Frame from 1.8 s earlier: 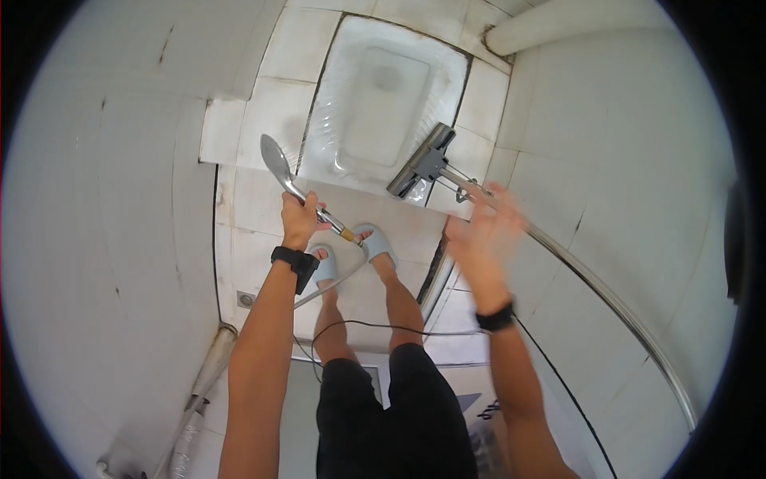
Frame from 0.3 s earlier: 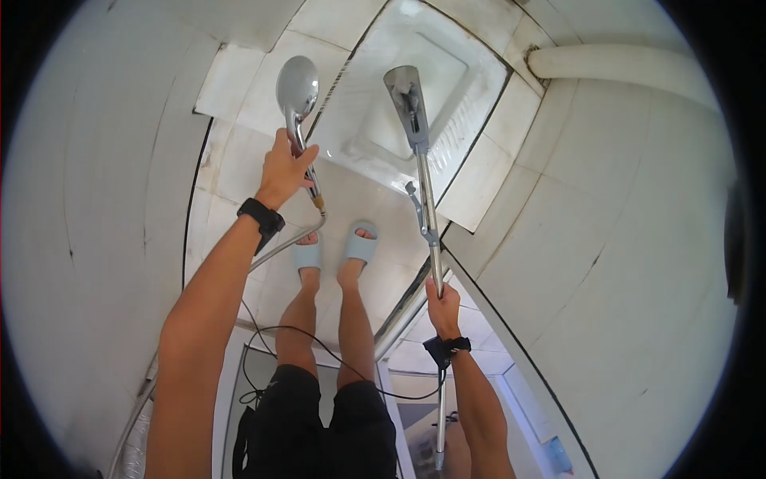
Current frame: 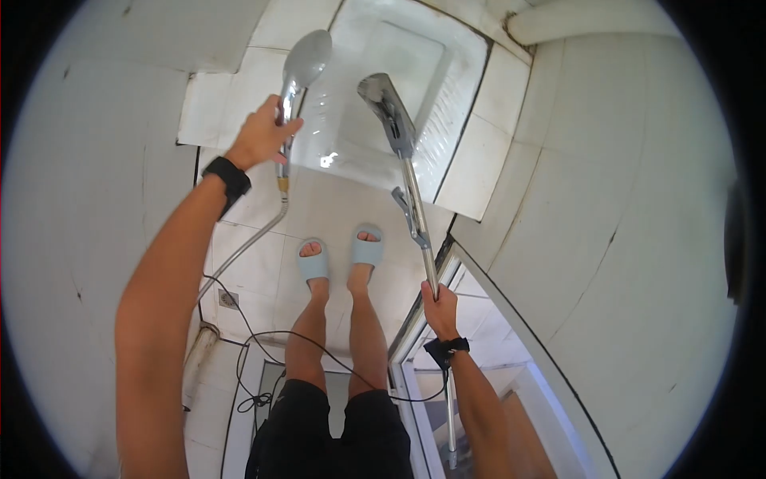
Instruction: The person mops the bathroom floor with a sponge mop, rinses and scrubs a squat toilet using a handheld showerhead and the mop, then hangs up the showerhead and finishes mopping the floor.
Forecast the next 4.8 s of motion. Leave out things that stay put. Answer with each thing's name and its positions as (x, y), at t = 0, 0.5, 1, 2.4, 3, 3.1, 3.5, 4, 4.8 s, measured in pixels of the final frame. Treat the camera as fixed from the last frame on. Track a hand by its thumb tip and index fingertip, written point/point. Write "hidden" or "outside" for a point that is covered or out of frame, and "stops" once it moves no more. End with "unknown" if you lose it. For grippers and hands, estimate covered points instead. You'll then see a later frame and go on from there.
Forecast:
chrome handheld showerhead: (294, 84) (299, 70) (306, 59) (326, 74) (330, 30) (325, 24) (345, 11) outside (464, 184)
sponge mop with metal handle: (418, 216) (398, 227) (391, 221) (387, 222) (385, 227) (384, 228) (384, 234) (379, 235) (388, 258)
left hand: (303, 119)/(286, 115) (298, 102)/(276, 100) (297, 98)/(280, 87) (318, 115)/(299, 92) (320, 71)/(299, 49) (318, 64)/(295, 44) (343, 50)/(314, 31) (397, 37)/(371, 8) (439, 186)/(450, 179)
right hand: (425, 282)/(432, 300) (411, 288)/(418, 299) (405, 289)/(410, 294) (399, 292)/(403, 300) (397, 301)/(401, 310) (396, 302)/(401, 311) (392, 306)/(396, 316) (389, 309)/(394, 315) (396, 311)/(404, 324)

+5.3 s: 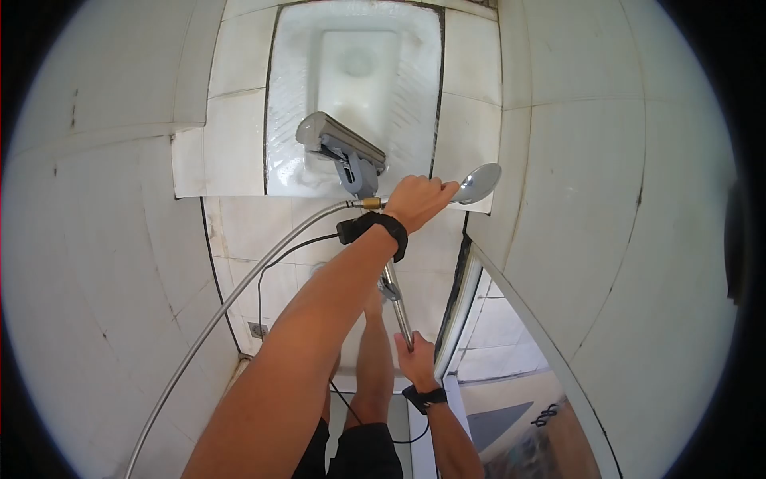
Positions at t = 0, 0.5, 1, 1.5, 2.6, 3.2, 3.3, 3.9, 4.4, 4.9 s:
chrome handheld showerhead: (464, 190) (450, 143) (345, 92) (228, 108) (255, 117) (232, 228) (235, 238) (295, 231) (263, 152) (248, 107)
sponge mop with metal handle: (390, 280) (390, 272) (379, 244) (396, 219) (408, 214) (426, 240) (432, 241) (438, 258) (400, 223) (403, 213)
left hand: (434, 197)/(443, 188) (428, 170)/(422, 153) (342, 132)/(326, 124) (241, 131)/(235, 143) (265, 144)/(252, 143) (259, 236)/(248, 233) (262, 242)/(254, 245) (315, 245)/(305, 246) (279, 185)/(264, 180) (258, 126)/(250, 119)
right hand: (396, 335)/(409, 347) (399, 332)/(413, 346) (396, 324)/(410, 339) (402, 301)/(413, 314) (413, 271)/(422, 287) (424, 312)/(434, 328) (425, 317)/(433, 333) (425, 332)/(434, 350) (407, 290)/(420, 305) (415, 276)/(427, 290)

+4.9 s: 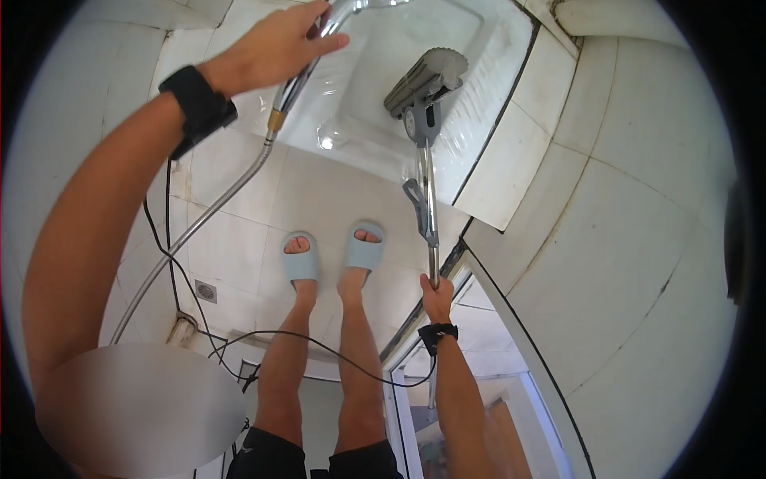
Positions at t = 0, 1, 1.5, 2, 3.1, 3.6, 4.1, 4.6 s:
chrome handheld showerhead: (340, 12) (397, 1) (414, 10) (404, 19) (337, 77) (306, 81) (278, 63) (299, 44)
sponge mop with metal handle: (427, 204) (419, 207) (422, 207) (426, 206) (417, 203) (442, 189) (409, 187) (403, 192)
left hand: (345, 43)/(328, 30) (373, 19)/(356, 10) (332, 19)/(311, 17) (363, 30)/(340, 25) (350, 122)/(323, 111) (323, 119)/(297, 109) (297, 100)/(273, 92) (317, 90)/(286, 85)
right hand: (421, 275)/(430, 292) (416, 276)/(423, 291) (417, 275)/(425, 292) (417, 276)/(425, 293) (407, 277)/(413, 294) (433, 276)/(439, 294) (417, 260)/(424, 270) (412, 269)/(418, 278)

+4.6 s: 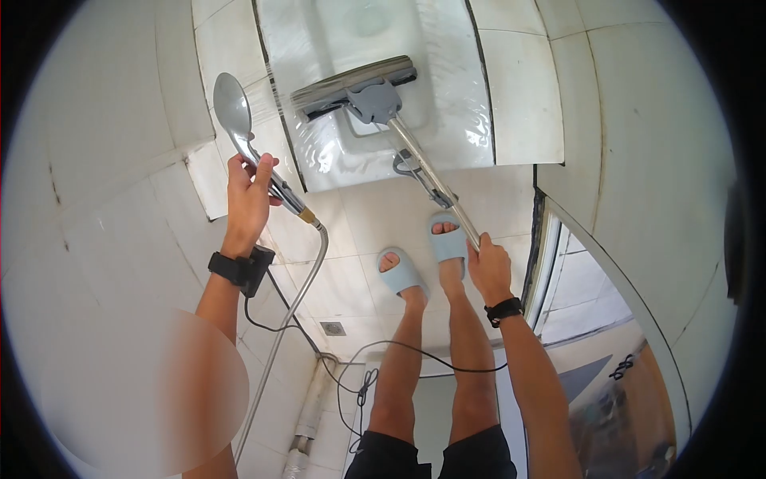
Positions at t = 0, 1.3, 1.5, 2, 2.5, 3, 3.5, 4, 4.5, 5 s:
chrome handheld showerhead: (241, 134) (253, 119) (245, 108) (221, 123) (229, 132) (260, 93) (273, 39) (279, 47) (283, 47) (292, 55)
sponge mop with metal handle: (427, 175) (423, 180) (423, 179) (429, 177) (447, 179) (450, 186) (449, 193) (445, 192) (439, 200) (436, 200)
left hand: (267, 153)/(259, 158) (277, 141)/(264, 144) (268, 130)/(258, 134) (246, 144)/(240, 142) (249, 149)/(246, 148) (279, 97)/(270, 100) (279, 67)/(266, 69) (270, 87)/(267, 72) (277, 81)/(274, 72) (284, 85)/(278, 75)
right hand: (470, 242)/(482, 249) (456, 243)/(467, 245) (455, 240)/(469, 247) (466, 236)/(481, 244) (467, 261)/(487, 270) (469, 263)/(489, 271) (472, 265)/(486, 270) (479, 262)/(485, 264) stops

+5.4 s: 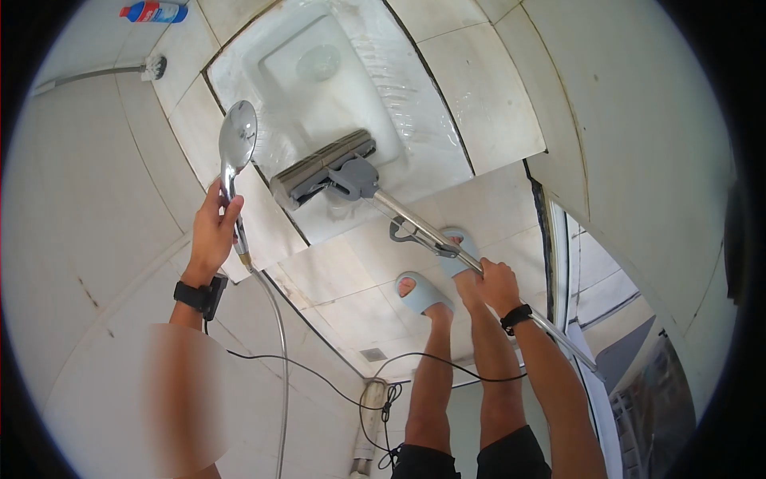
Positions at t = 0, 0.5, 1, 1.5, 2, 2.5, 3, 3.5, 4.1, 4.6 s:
chrome handheld showerhead: (231, 165) (230, 171) (223, 160) (216, 177) (211, 179) (214, 171) (222, 158) (243, 174) (244, 201) (195, 188)
sponge mop with metal handle: (429, 232) (427, 234) (434, 242) (434, 240) (436, 206) (442, 200) (436, 205) (434, 204) (432, 204) (431, 216)
left hand: (239, 197)/(229, 177) (240, 202)/(228, 186) (233, 195)/(225, 175) (227, 203)/(222, 189) (223, 201)/(223, 189) (226, 191)/(223, 180) (238, 181)/(230, 167) (257, 194)/(250, 187) (261, 222)/(251, 212) (208, 205)/(205, 189)
right hand: (480, 275)/(484, 269) (480, 277)/(485, 270) (486, 285)/(491, 279) (492, 291)/(498, 290) (477, 278)/(485, 279) (473, 281)/(483, 283) (470, 281)/(479, 285) (474, 281)/(481, 282) (475, 279)/(482, 281) (475, 273)/(482, 273)

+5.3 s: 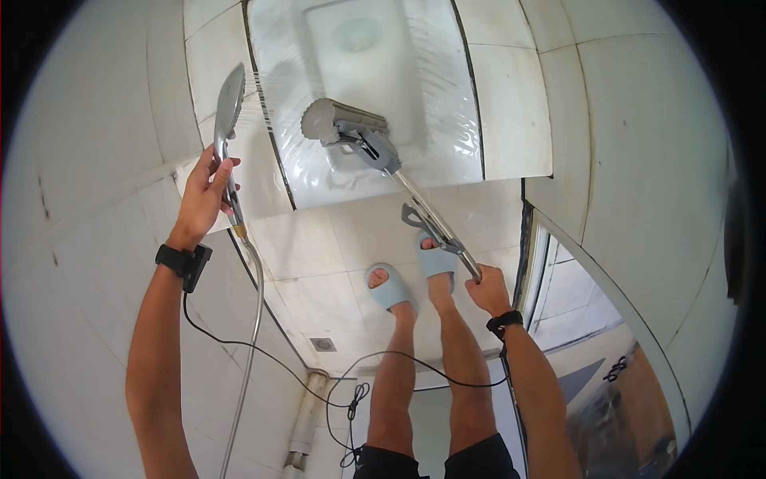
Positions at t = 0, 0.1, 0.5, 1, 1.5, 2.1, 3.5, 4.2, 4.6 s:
chrome handheld showerhead: (224, 129) (230, 124) (255, 116) (257, 101) (267, 105) (58, 309) (89, 254) (103, 256) (145, 218)
sponge mop with metal handle: (431, 218) (430, 219) (428, 224) (420, 222) (422, 222) (468, 226) (600, 191) (551, 196) (551, 196)
left hand: (228, 158)/(227, 144) (233, 154)/(231, 139) (255, 150)/(249, 134) (263, 137)/(250, 116) (266, 143)/(251, 125) (102, 361)/(89, 314) (105, 295)/(111, 267) (131, 294)/(135, 275) (128, 444)/(106, 405)
right hand: (473, 280)/(476, 280) (473, 280)/(475, 280) (473, 281)/(475, 280) (467, 277)/(475, 276) (471, 280)/(480, 278) (499, 306)/(516, 306) (644, 221)/(642, 208) (167, 337)/(141, 300) (215, 294)/(195, 249)

